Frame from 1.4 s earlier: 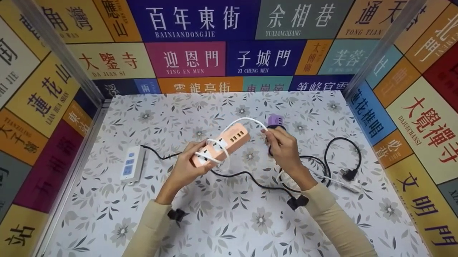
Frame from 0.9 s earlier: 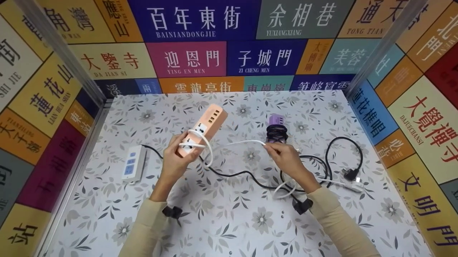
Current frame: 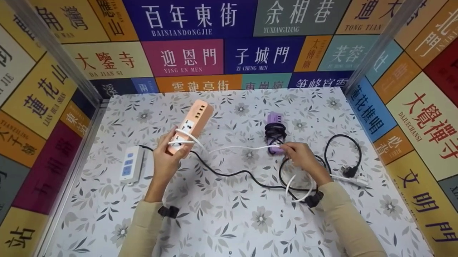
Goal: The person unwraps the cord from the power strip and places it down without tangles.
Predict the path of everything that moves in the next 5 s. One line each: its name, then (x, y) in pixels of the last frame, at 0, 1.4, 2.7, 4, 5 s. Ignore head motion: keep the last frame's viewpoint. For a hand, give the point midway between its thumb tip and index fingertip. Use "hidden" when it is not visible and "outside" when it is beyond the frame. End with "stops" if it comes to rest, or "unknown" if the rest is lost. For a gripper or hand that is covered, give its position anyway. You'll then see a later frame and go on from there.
peach power strip with white cord: (190, 127) (208, 137) (229, 149) (237, 154) (239, 154)
left hand: (187, 134) (204, 143) (223, 153) (228, 154) (227, 151)
right hand: (287, 146) (282, 154) (255, 131) (258, 136) (261, 136)

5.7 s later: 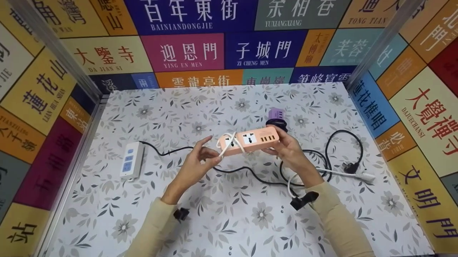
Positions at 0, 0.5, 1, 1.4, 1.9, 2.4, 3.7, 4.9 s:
peach power strip with white cord: (248, 141) (254, 144) (265, 134) (270, 117) (267, 119) (263, 122) (265, 140) (278, 132)
left hand: (221, 143) (219, 137) (224, 128) (220, 140) (220, 144) (244, 138) (216, 109) (212, 143)
right hand: (275, 130) (281, 131) (295, 124) (301, 115) (297, 114) (294, 117) (295, 130) (308, 127)

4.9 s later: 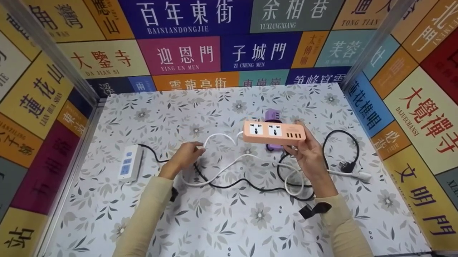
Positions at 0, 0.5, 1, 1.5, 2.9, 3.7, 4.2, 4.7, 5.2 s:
peach power strip with white cord: (274, 133) (268, 136) (263, 139) (257, 142) (248, 143) (238, 147) (234, 147) (214, 141) (176, 135)
left hand: (210, 144) (222, 131) (239, 133) (244, 137) (237, 142) (230, 147) (226, 148) (207, 144) (171, 141)
right hand: (304, 127) (299, 130) (293, 132) (286, 135) (277, 136) (267, 141) (267, 144) (273, 148) (283, 148)

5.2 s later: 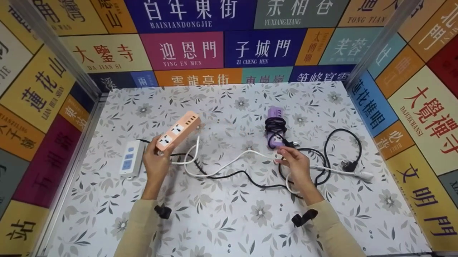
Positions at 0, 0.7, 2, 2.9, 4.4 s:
peach power strip with white cord: (178, 131) (154, 140) (155, 148) (156, 149) (154, 152)
left hand: (172, 137) (151, 146) (156, 154) (155, 159) (233, 119)
right hand: (285, 146) (290, 147) (292, 151) (292, 152) (303, 139)

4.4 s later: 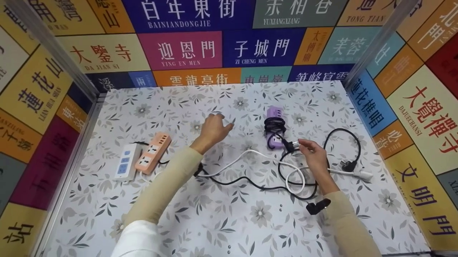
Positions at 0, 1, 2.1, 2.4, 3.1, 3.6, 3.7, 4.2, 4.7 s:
purple power strip with black cord: (275, 127) (275, 127) (275, 129) (274, 130) (259, 125) (255, 130) (252, 132) (244, 132) (240, 129)
left hand: (232, 119) (270, 118) (279, 125) (277, 125) (267, 117) (259, 114) (257, 115) (243, 117) (231, 115)
right hand: (303, 139) (295, 141) (294, 142) (293, 143) (284, 136) (275, 136) (273, 136) (271, 140) (282, 137)

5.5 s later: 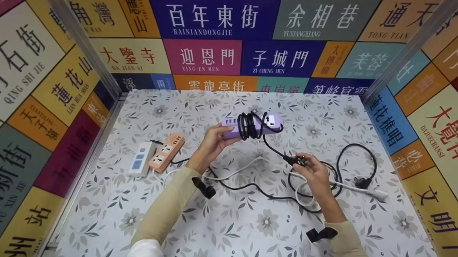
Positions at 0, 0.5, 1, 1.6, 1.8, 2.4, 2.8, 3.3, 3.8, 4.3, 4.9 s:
purple power strip with black cord: (251, 126) (246, 127) (250, 135) (253, 138) (251, 136) (252, 138) (248, 136) (244, 134) (234, 130) (229, 130) (229, 132)
left hand: (238, 123) (232, 123) (236, 128) (239, 129) (237, 129) (238, 130) (234, 129) (230, 128) (221, 126) (215, 127) (215, 127)
right hand: (299, 157) (292, 160) (290, 163) (282, 164) (280, 163) (267, 155) (276, 151) (289, 155) (289, 173) (301, 175) (299, 174)

